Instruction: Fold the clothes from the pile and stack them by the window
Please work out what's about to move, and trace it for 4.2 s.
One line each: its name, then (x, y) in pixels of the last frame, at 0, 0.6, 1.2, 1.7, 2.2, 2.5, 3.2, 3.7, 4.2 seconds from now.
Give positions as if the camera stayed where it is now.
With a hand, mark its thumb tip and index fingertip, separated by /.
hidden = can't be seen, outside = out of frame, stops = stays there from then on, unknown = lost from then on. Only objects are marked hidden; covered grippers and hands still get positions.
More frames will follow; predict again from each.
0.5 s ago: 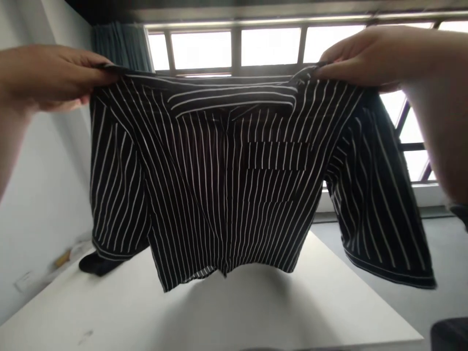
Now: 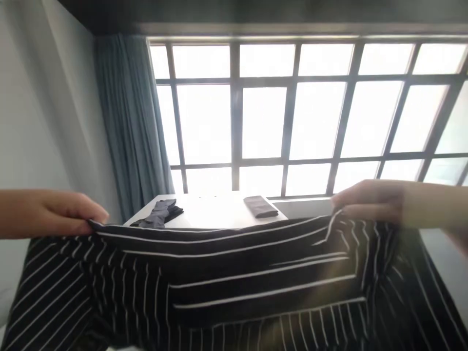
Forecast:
black shirt with white stripes: (230, 297) (225, 276) (227, 282) (227, 280) (226, 282) (227, 297) (230, 337) (230, 337) (231, 324)
right hand: (332, 214)/(323, 223) (243, 207)/(248, 202) (253, 239)/(257, 234) (253, 288)/(252, 271) (251, 292)/(254, 273) (254, 312)/(255, 288) (266, 310)/(263, 312) (230, 257)/(230, 246) (232, 248)/(229, 244)

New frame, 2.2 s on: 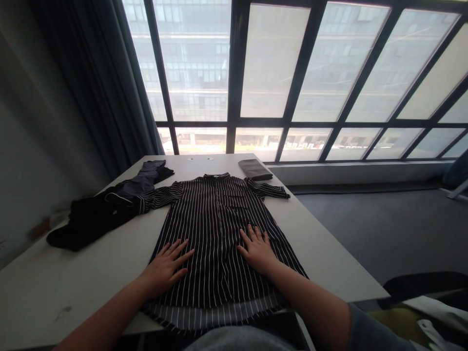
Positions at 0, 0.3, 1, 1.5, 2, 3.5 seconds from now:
black shirt with white stripes: (216, 236) (216, 247) (217, 274) (217, 274) (219, 266) (217, 263)
left hand: (187, 269)/(194, 250) (182, 287)/(190, 262) (185, 262)/(183, 269) (208, 214)/(203, 206) (219, 206)/(215, 207) (207, 216)/(205, 209)
right hand: (237, 246)/(242, 230) (239, 261)/(241, 242) (250, 261)/(247, 262) (220, 217)/(221, 207) (223, 209)/(219, 205) (220, 216)/(220, 207)

